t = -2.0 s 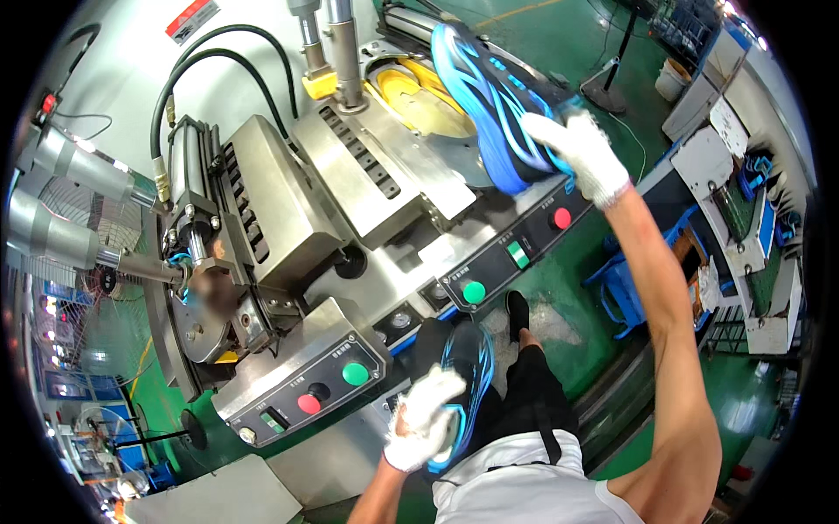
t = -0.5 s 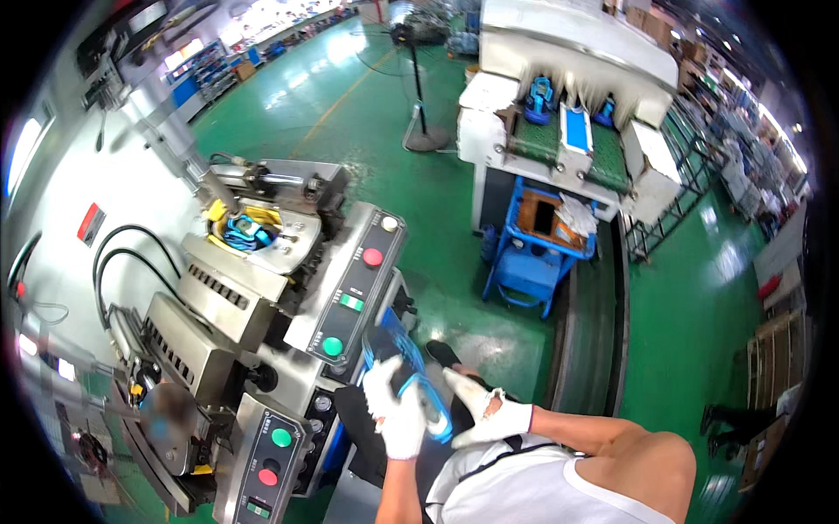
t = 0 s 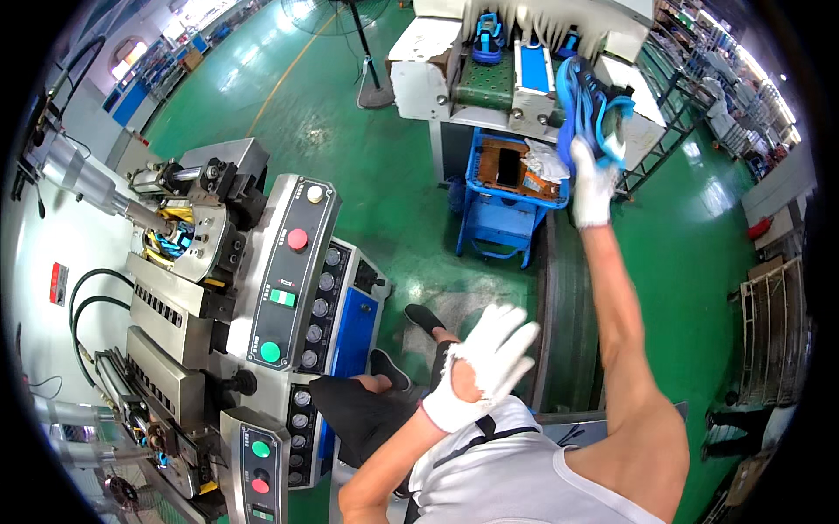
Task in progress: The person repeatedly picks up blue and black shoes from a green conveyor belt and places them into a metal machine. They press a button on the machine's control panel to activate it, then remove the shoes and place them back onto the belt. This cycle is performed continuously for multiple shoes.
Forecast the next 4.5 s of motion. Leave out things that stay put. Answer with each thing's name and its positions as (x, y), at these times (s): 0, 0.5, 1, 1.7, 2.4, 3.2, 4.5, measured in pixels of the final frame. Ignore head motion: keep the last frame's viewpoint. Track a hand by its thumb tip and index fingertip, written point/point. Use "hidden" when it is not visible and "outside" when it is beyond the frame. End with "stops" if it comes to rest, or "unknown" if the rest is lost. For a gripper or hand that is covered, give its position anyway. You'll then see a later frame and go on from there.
blue and black shoe: (587, 111) (577, 80) (569, 59) stops
blue and black shoe: (159, 453) hidden hidden hidden (168, 435) (208, 520) outside
blue and black shoe: hidden hidden outside outside (337, 421) (287, 412) (167, 454)
left hand: (521, 361)/(530, 329) (392, 440)/(380, 430) outside outside (178, 446)/(157, 447) outside outside
right hand: (571, 146)/(593, 138) (579, 82)/(584, 92) (448, 296)/(450, 273) (355, 433)/(338, 416) (352, 410)/(334, 411) (322, 431)/(299, 397) (191, 476)/(180, 449)

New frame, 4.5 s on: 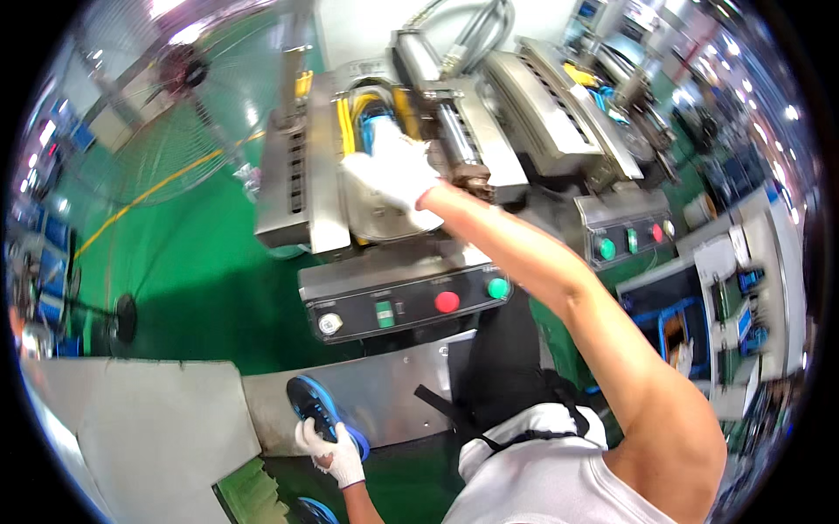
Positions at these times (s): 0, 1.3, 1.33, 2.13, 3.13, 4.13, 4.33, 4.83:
blue and black shoe: (604, 101) (604, 101) (604, 101) (604, 101) (604, 101) (604, 101) (604, 101) (578, 134)
blue and black shoe: (325, 417) (723, 331) (727, 331) hidden (751, 291) stops
blue and black shoe: (376, 128) hidden hidden hidden hidden (364, 104) stops
blue and black shoe: hidden hidden hidden hidden outside (662, 325) (645, 326) (614, 332)
left hand: (338, 427)/(309, 420) (679, 383)/(701, 357) (671, 387)/(694, 362) (467, 392)/(460, 388) outside (615, 339)/(637, 292) (627, 205)/(628, 167) (583, 109)/(579, 100)
right hand: (362, 173)/(379, 147) (690, 345)/(702, 342) (698, 339)/(709, 338) (663, 315)/(664, 316) (569, 300)/(571, 277) (584, 363)/(584, 326) (623, 360)/(613, 347) (612, 371)/(610, 366)

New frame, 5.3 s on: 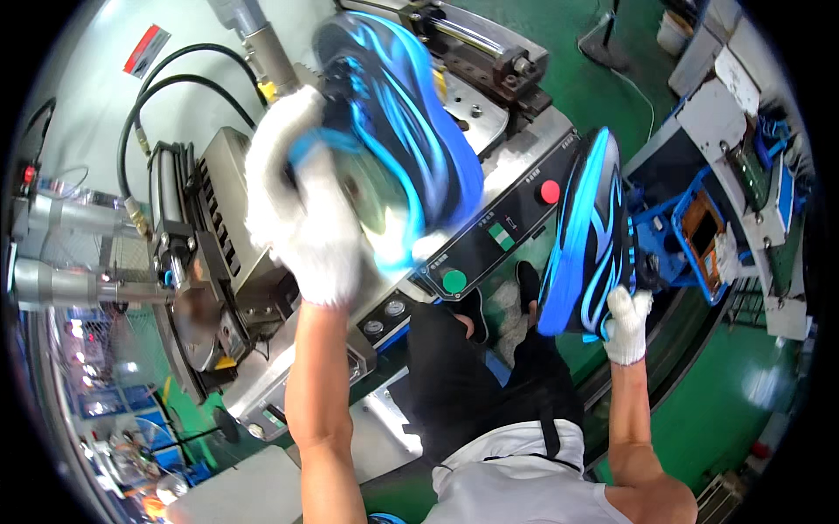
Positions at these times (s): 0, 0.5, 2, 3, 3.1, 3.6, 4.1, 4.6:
blue and black shoe: (393, 138) (434, 390) (619, 366) hidden hidden (802, 214) stops
blue and black shoe: (177, 269) (177, 269) (177, 269) (177, 269) (177, 269) (177, 269) (177, 269) (220, 281)
blue and black shoe: (590, 236) (378, 74) (361, 50) stops
blue and black shoe: outside outside outside outside outside outside (362, 467) (449, 369)
left hand: (301, 137)/(306, 105) (443, 426)/(458, 416) (621, 408)/(648, 403) (352, 453)/(342, 446) (328, 487)/(321, 486) (425, 523)/outside (387, 487)/(349, 465) (221, 287)/(191, 274)
right hand: (609, 291)/(624, 252) (372, 55)/(400, 49) (565, 416)/(639, 384) (772, 231)/(777, 230) (744, 245)/(748, 240) (543, 322)/(544, 292) (399, 420)/(396, 420) (464, 385)/(453, 366)

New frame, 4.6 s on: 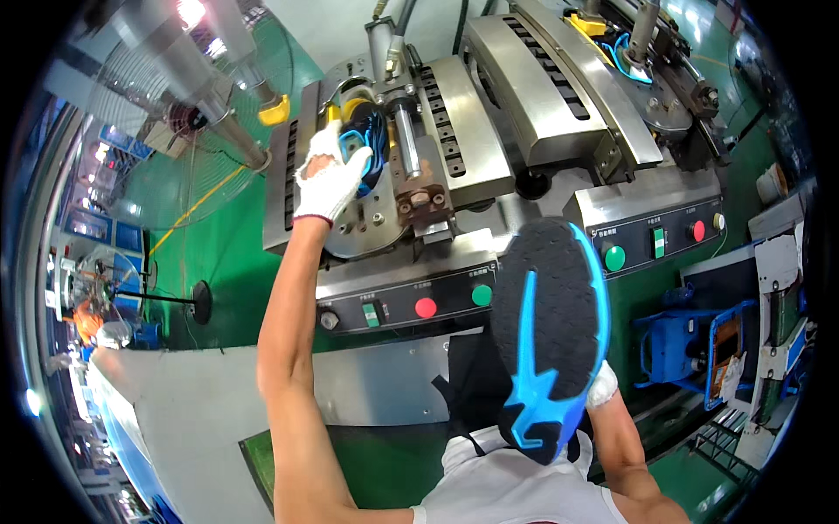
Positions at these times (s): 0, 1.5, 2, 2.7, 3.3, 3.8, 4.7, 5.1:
blue and black shoe: (363, 147) (337, 413) (336, 405) (469, 407) (766, 355) (784, 329) (804, 294) (804, 294)
blue and black shoe: (551, 338) (385, 141) (349, 154) (350, 123) stops
blue and black shoe: hidden hidden hidden hidden hidden hidden outside (381, 519)
left hand: (367, 151)/(334, 121) (353, 434)/(331, 426) (348, 407)/(319, 400) (437, 396)/(437, 389) (663, 438)/(697, 418) (563, 390)/(570, 368) outside outside
right hand: (553, 358)/(538, 341) (367, 133)/(376, 123) (334, 159)/(363, 144) (503, 442)/(506, 372) (749, 367)/(756, 364) (780, 309)/(788, 307) (590, 304)/(599, 273) (559, 349)/(567, 310)

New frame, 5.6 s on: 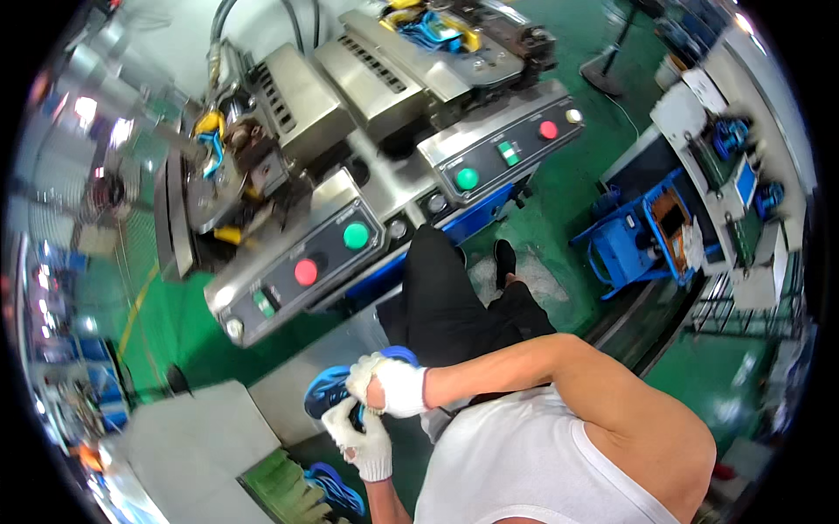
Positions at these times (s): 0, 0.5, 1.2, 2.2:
blue and black shoe: (430, 31) (430, 31) (427, 46) (432, 287)
blue and black shoe: (351, 386) (553, 264) (547, 278) (446, 49)
left hand: (364, 412)/(353, 402) (442, 95)/(432, 60) (407, 28)/(404, 20) (431, 332)/(442, 310)
right hand: (371, 398)/(361, 383) (573, 289)/(557, 260) (561, 302)/(552, 281) (428, 45)/(441, 33)

